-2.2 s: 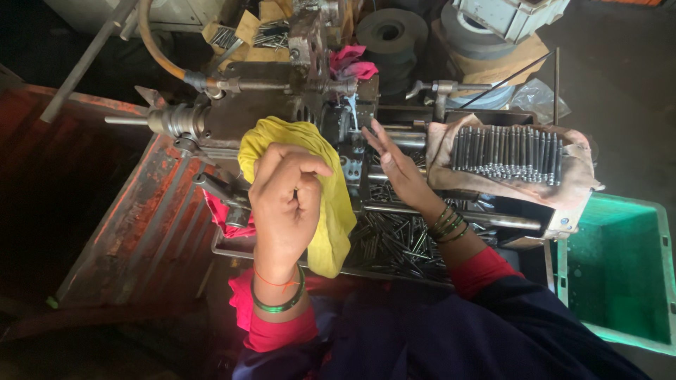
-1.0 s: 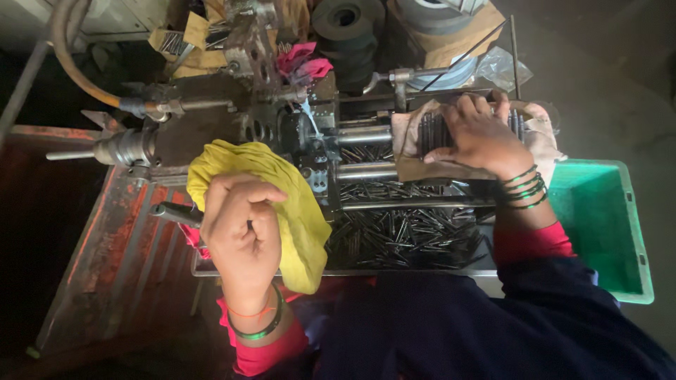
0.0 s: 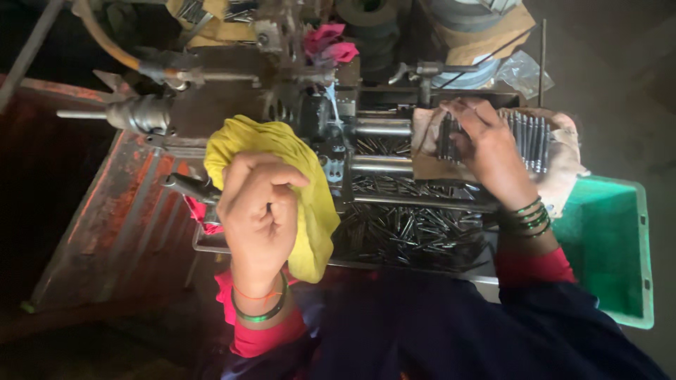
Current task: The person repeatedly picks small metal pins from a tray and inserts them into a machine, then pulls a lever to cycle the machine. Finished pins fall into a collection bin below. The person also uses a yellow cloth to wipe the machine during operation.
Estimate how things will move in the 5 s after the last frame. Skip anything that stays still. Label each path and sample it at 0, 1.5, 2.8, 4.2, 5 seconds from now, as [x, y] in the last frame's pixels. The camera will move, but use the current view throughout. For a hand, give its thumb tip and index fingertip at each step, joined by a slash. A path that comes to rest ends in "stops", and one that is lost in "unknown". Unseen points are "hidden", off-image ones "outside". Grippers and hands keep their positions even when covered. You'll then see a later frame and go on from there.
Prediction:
small metal pin: [448, 118] [344, 135] [296, 172] [279, 196] [281, 187]
left hand: [289, 178]/[300, 182] [217, 258]/[228, 261] [202, 283]/[210, 285] outside/[135, 375] outside
right hand: [454, 140]/[445, 104] [342, 160]/[340, 158] [309, 197]/[302, 165] [285, 243]/[277, 201] [295, 235]/[282, 194]

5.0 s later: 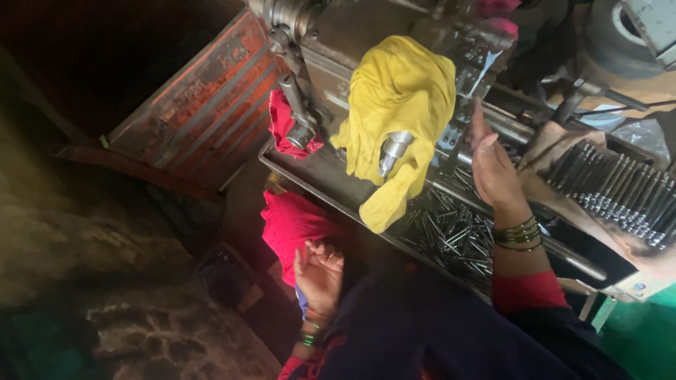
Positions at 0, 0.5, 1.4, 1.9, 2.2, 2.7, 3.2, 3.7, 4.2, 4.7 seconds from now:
yellow cloth: [399, 111] [404, 112] [388, 101] [383, 102] [371, 101] [367, 104] [371, 105] [372, 104] stops
machine lever with steel tip: [395, 148] [395, 148] [390, 153] [386, 156] [369, 157] [364, 158] [371, 160] [373, 159] [375, 157] [380, 159]
small metal pin: hidden hidden hidden hidden hidden hidden hidden [636, 171] [626, 170] [597, 162]
left hand: [297, 243]/[308, 239] [396, 238]/[321, 159] [412, 159]/[391, 109] [413, 160]/[409, 114] [411, 164]/[385, 125] [400, 162]/[374, 124] [406, 165]/[374, 130] [409, 165]/[379, 126] [410, 159]/[381, 123] [421, 154]/[390, 120]
right hand: [496, 134]/[474, 101] [503, 144]/[487, 106] [529, 135]/[516, 98] [531, 144]/[516, 106] [539, 160]/[547, 117] [605, 194]/[657, 151] [596, 202]/[653, 152] [595, 203]/[657, 154] [611, 171]/[622, 156] [604, 145]/[598, 127]

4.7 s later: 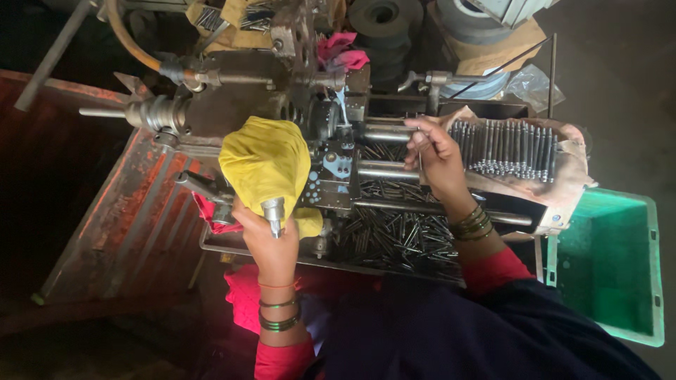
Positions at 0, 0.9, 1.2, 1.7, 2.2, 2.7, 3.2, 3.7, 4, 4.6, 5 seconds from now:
small metal pin: [419, 151] [415, 143] [418, 146] [418, 148] [419, 148] [420, 147] [420, 146] [416, 151] [415, 151] [418, 136] [388, 136]
left hand: [287, 202]/[245, 189] [288, 196]/[248, 179] [289, 201]/[249, 183] [290, 200]/[249, 182] [291, 200]/[251, 181] [291, 197]/[251, 180] [291, 197]/[253, 178] [285, 203]/[243, 184] [285, 204]/[245, 187] [285, 205]/[244, 185] [284, 213]/[246, 191]
right hand: [416, 137]/[407, 126] [415, 133]/[404, 151] [405, 146]/[399, 134] [402, 148]/[396, 146] [399, 150]/[393, 146] [398, 152]/[393, 145] [400, 148]/[394, 144] [398, 151]/[391, 146] [398, 150]/[390, 145] [410, 141]/[406, 130] [389, 145]/[386, 137]

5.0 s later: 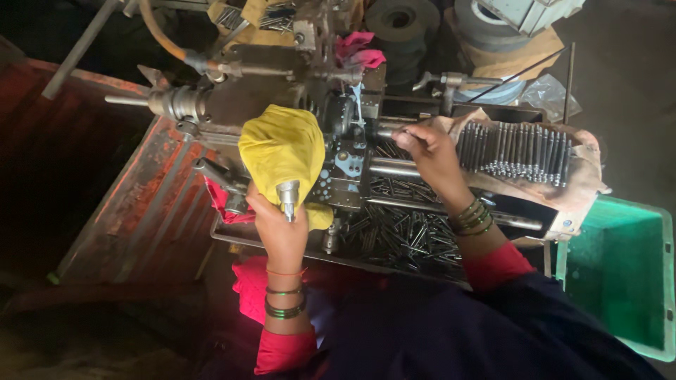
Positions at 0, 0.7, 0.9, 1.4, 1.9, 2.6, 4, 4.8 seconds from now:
small metal pin: [399, 129] hidden hidden hidden [381, 120] [364, 118] [354, 119] [355, 119]
right hand: [400, 138]/[398, 130] [359, 117]/[372, 119] [360, 117]/[362, 117] [369, 117]/[377, 125] [404, 111]/[396, 110] [380, 125]/[377, 105] [375, 142]/[368, 117] [375, 142]/[368, 117]

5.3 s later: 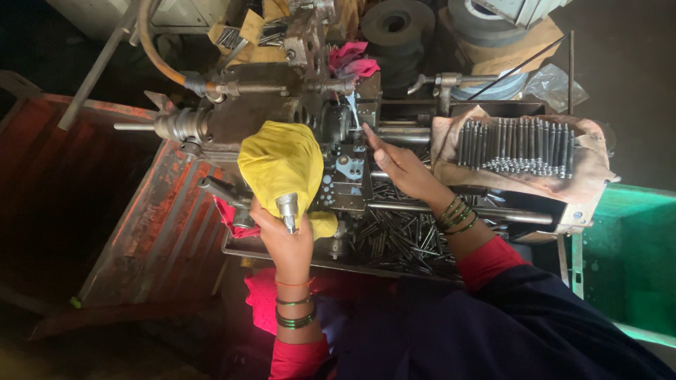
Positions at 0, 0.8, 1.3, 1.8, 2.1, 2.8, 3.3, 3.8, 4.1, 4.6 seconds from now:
machine lever with steel tip: [287, 207] [286, 212] [274, 214] [275, 210] [278, 208] [292, 216] [293, 213] [289, 211] stops
small metal pin: hidden hidden hidden hidden hidden [453, 147] [416, 149] [408, 146] [403, 146] [400, 147]
left hand: [299, 209]/[262, 190] [299, 214]/[259, 195] [296, 211]/[256, 197] [302, 202]/[253, 194] [307, 198]/[259, 190] [312, 208]/[274, 196] [312, 207]/[273, 192] [307, 204]/[267, 187] [301, 204]/[266, 189] [300, 203]/[263, 189]
right hand: [377, 154]/[368, 128] [378, 157]/[368, 132] [416, 164]/[412, 134] [563, 116]/[573, 109] [565, 114]/[578, 112] [449, 139]/[447, 133] [412, 143]/[410, 139] [404, 142]/[402, 139] [397, 144]/[395, 139] [394, 146]/[392, 140]

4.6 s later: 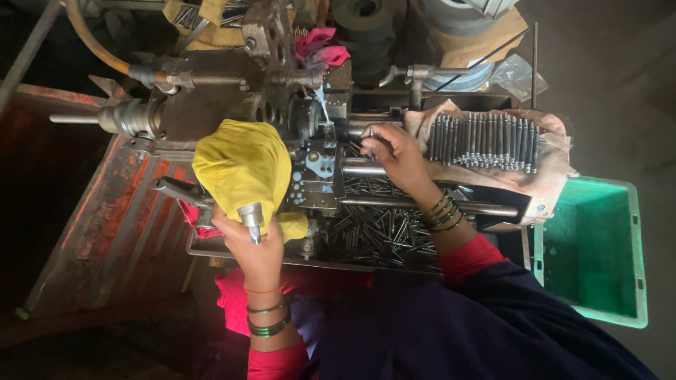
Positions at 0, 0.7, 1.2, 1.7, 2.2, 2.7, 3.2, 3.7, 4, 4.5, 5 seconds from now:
small metal pin: [373, 144] [371, 145] [371, 146] [372, 146] [368, 148] [368, 147] [369, 147] [369, 147] [369, 147] [367, 147] [348, 126]
right hand: [367, 142]/[365, 136] [365, 143]/[363, 139] [365, 144]/[363, 140] [366, 145]/[364, 139] [363, 146]/[361, 141] [363, 146]/[361, 141] [363, 146]/[361, 141] [363, 146]/[360, 138] [363, 147]/[360, 138] [361, 146]/[358, 138] [333, 129]/[338, 124]

